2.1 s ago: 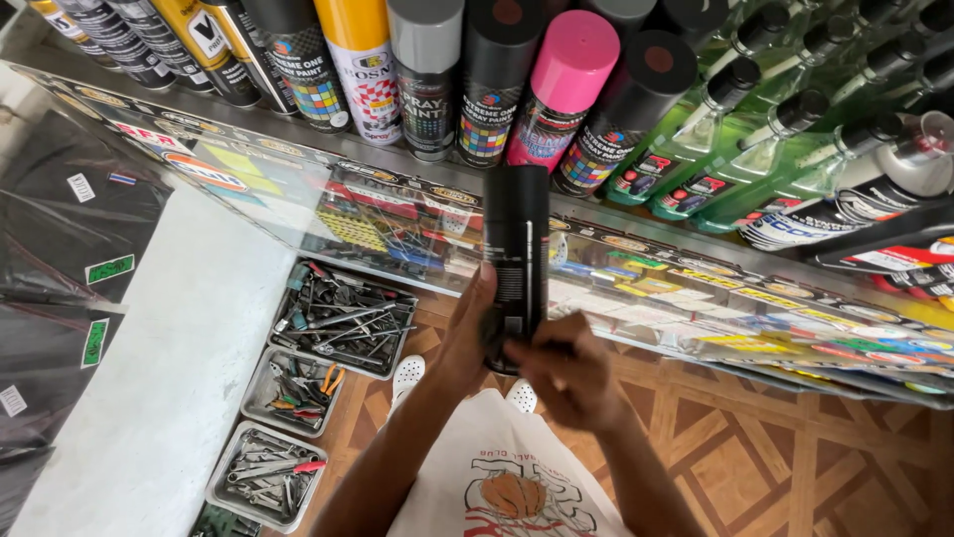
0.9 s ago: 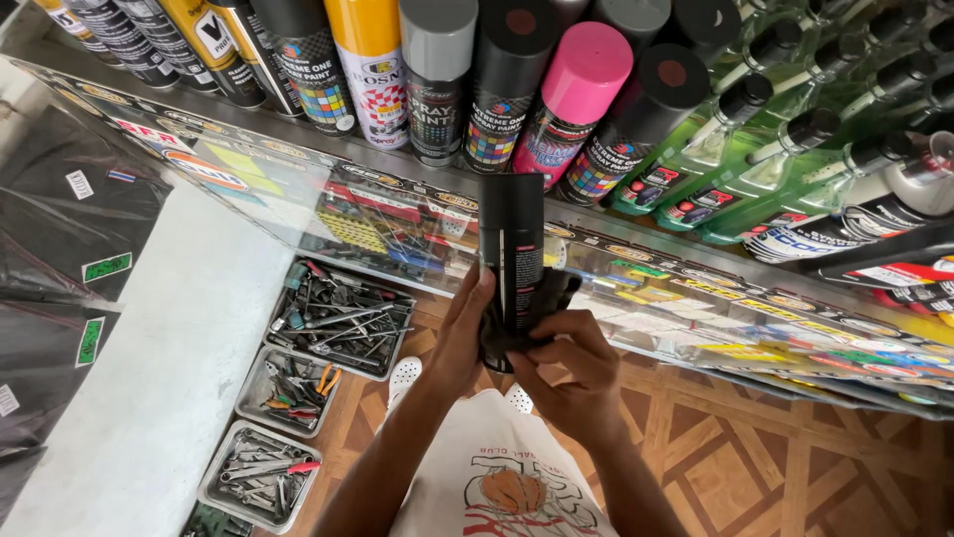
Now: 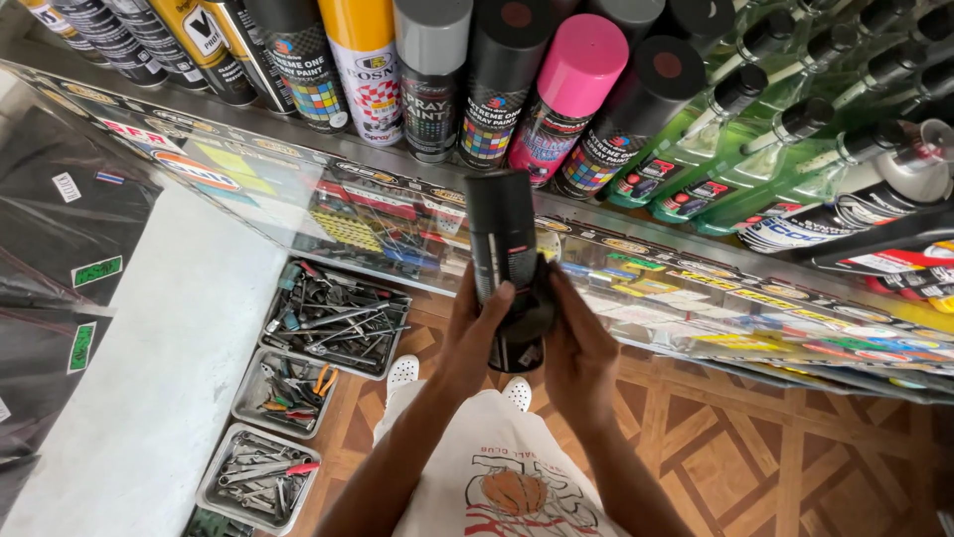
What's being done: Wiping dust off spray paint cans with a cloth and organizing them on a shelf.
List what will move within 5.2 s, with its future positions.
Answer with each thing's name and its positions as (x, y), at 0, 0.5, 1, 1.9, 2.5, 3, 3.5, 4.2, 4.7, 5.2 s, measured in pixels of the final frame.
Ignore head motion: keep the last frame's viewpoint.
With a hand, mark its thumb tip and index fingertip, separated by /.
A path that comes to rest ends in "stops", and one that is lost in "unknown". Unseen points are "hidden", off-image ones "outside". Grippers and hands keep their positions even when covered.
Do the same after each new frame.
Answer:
black spray paint can with pale sticker on cap: (505, 268) (499, 264) (496, 276) (514, 287) (507, 285) (472, 273) (470, 273) (478, 279) (478, 298) (485, 282)
dark cleaning cloth: (534, 310) (528, 331) (523, 348) (545, 261) (532, 277) (544, 330) (556, 338) (534, 387) (596, 316) (578, 374)
left hand: (505, 280)/(498, 243) (496, 281)/(507, 253) (502, 281)/(495, 251) (508, 286)/(509, 259) (513, 269)/(516, 269) (520, 276)/(486, 259) (491, 270)/(473, 252) (502, 295)/(499, 244) (484, 283)/(467, 275) (531, 288)/(510, 266)
right hand: (547, 311)/(546, 274) (543, 351)/(549, 300) (544, 364)/(533, 317) (550, 304)/(535, 262) (543, 307)/(530, 271) (546, 348)/(544, 334) (530, 346)/(562, 335) (549, 341)/(539, 335) (554, 343)/(561, 372) (612, 346)/(597, 333)

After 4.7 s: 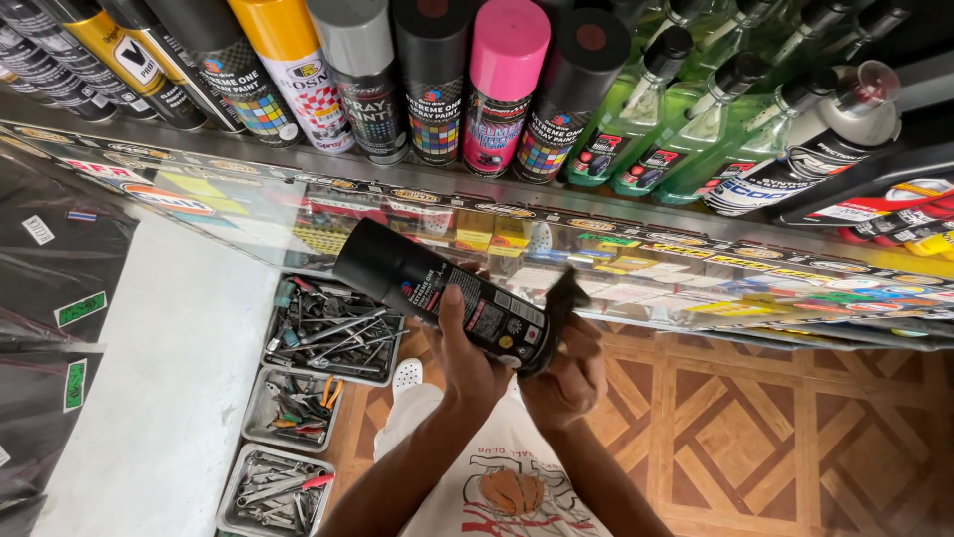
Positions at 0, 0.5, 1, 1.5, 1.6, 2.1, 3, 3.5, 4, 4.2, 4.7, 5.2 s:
black spray paint can with pale sticker on cap: (444, 295) (447, 279) (522, 322) (518, 308) (524, 308) (547, 314) (575, 301) (567, 343) (534, 297) (539, 297) (534, 348) (524, 345)
dark cleaning cloth: (563, 303) (553, 362) (554, 234) (616, 268) (636, 265) (610, 280) (618, 287) (663, 358) (568, 285) (600, 274) (592, 308) (561, 248)
left hand: (446, 280)/(434, 274) (492, 281)/(472, 261) (553, 363)/(539, 323) (553, 338)/(528, 302) (556, 342)/(533, 305) (572, 358)/(558, 313) (588, 362)/(566, 311) (559, 394)/(550, 345) (550, 343)/(522, 300) (554, 350)/(527, 301) (546, 396)/(549, 345) (552, 383)/(547, 330)
right hand: (524, 334)/(534, 362) (585, 331)/(569, 320) (567, 272)/(547, 219) (574, 292)/(581, 297) (598, 280)/(604, 288) (622, 272)/(585, 248) (548, 386)/(613, 273) (586, 306)/(574, 325) (504, 352)/(563, 266) (536, 318)/(619, 248) (582, 353)/(571, 310) (547, 295)/(538, 242)

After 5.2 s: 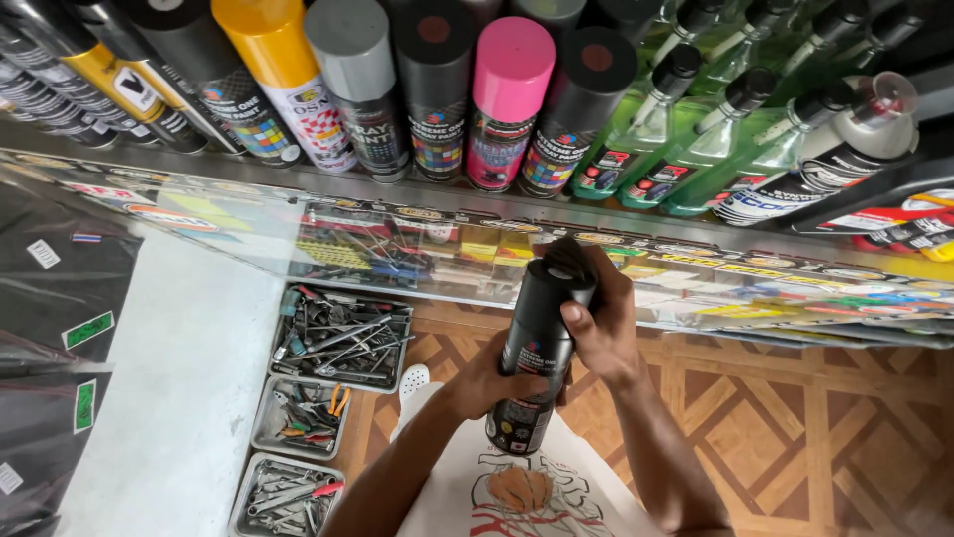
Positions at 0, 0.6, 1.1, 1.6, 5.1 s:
black spray paint can with pale sticker on cap: (537, 355) (538, 351) (577, 264) (645, 279) outside
dark cleaning cloth: (571, 260) (579, 244) (649, 206) (705, 194) hidden
left hand: (567, 392)/(559, 338) (511, 350)/(572, 353) (601, 341)/(541, 265) (655, 377)/(596, 279) outside
right hand: (560, 308)/(547, 252) (571, 326)/(563, 240) (559, 265)/(642, 190) (650, 266)/(689, 186) unknown

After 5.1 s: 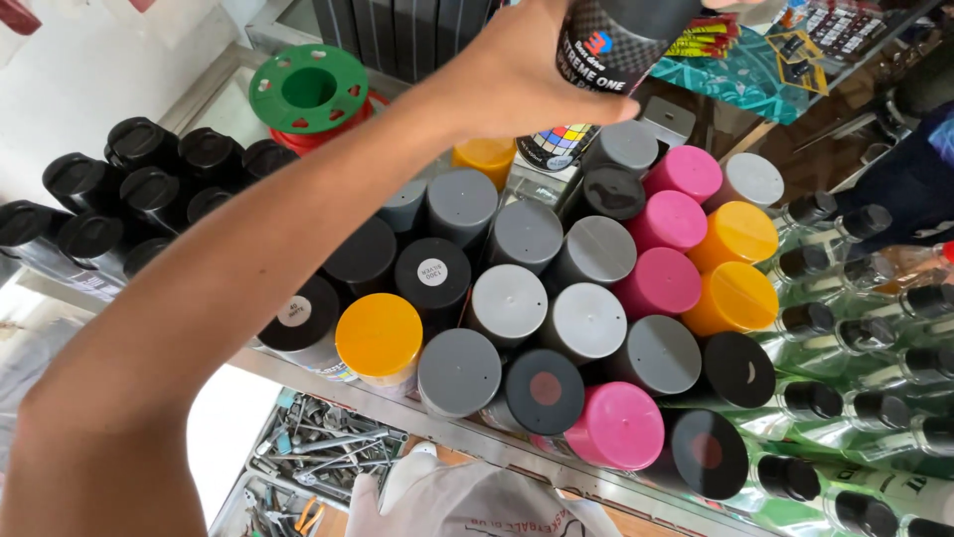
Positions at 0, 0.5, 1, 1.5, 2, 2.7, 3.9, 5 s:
black spray paint can with pale sticker on cap: (604, 52) (608, 80) (597, 110) (567, 173) (561, 178) (554, 175) (554, 175) hidden
dark cleaning cloth: hidden hidden hidden hidden hidden (622, 135) (613, 432) outside
black spray paint can with brown dot on cap: (534, 395) (534, 395) (534, 395) (534, 395) (534, 395) (534, 395) (533, 418) outside
left hand: (618, 117)/(619, 28) (611, 122)/(613, 48) (587, 182)/(582, 108) (527, 162)/(539, 75) (529, 149)/(544, 77) (520, 142)/(525, 132) (470, 518)/(470, 453) outside

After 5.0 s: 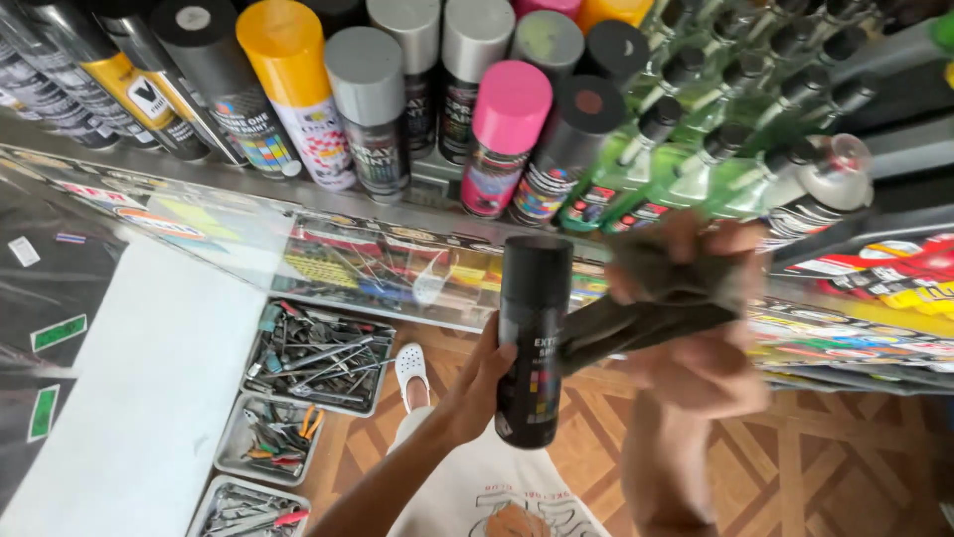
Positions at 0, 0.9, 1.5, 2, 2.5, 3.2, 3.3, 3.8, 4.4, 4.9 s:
dark cleaning cloth: (663, 295) (515, 437) (431, 442) (387, 405) (426, 359) (475, 458) (475, 456) (466, 476) (462, 438) (440, 404)
black spray paint can with brown dot on cap: (531, 340) (508, 353) (425, 348) (391, 339) (426, 392) (446, 391) (448, 393) (430, 395) (426, 373) (423, 348)
left hand: (511, 346)/(533, 309) (490, 368)/(505, 325) (403, 349)/(422, 319) (353, 336)/(384, 304) (400, 392)/(419, 341) (409, 410)/(435, 361) (426, 415)/(442, 364) (416, 422)/(437, 375) (425, 394)/(411, 348) (400, 362)/(422, 324)
right hand: (688, 346)/(722, 248) (529, 485)/(518, 447) (439, 455)/(436, 392) (381, 454)/(372, 413) (430, 399)/(429, 340) (462, 514)/(449, 471) (469, 506)/(454, 461) (482, 514)/(458, 455) (454, 489)/(440, 442) (425, 455)/(412, 403)

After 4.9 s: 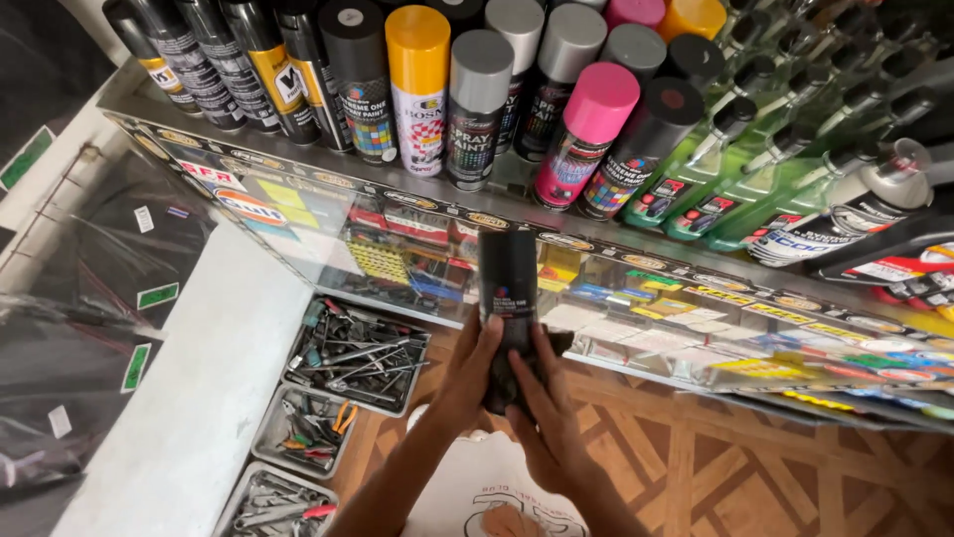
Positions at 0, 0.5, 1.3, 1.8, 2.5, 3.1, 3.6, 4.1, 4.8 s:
dark cleaning cloth: (529, 361) (473, 314) (548, 314) (569, 335) (561, 278) (528, 311) (547, 288) (549, 273) (554, 324)
black spray paint can with brown dot on cap: (508, 318) (460, 307) (530, 298) (552, 291) (545, 270) (511, 266) (521, 268) (542, 282) (545, 259)
left hand: (494, 322)/(508, 297) (436, 302)/(459, 282) (530, 291)/(535, 277) (546, 278)/(544, 275) (541, 261)/(549, 260) (515, 263)/(507, 252) (511, 251)/(522, 251) (533, 274)/(542, 267) (548, 266)/(547, 253)
right hand: (512, 406)/(505, 357) (453, 362)/(446, 312) (548, 333)/(554, 276) (570, 368)/(563, 306) (555, 292)/(561, 236) (531, 345)/(530, 291) (530, 337)/(532, 282) (544, 294)/(549, 245) (546, 352)/(548, 303)

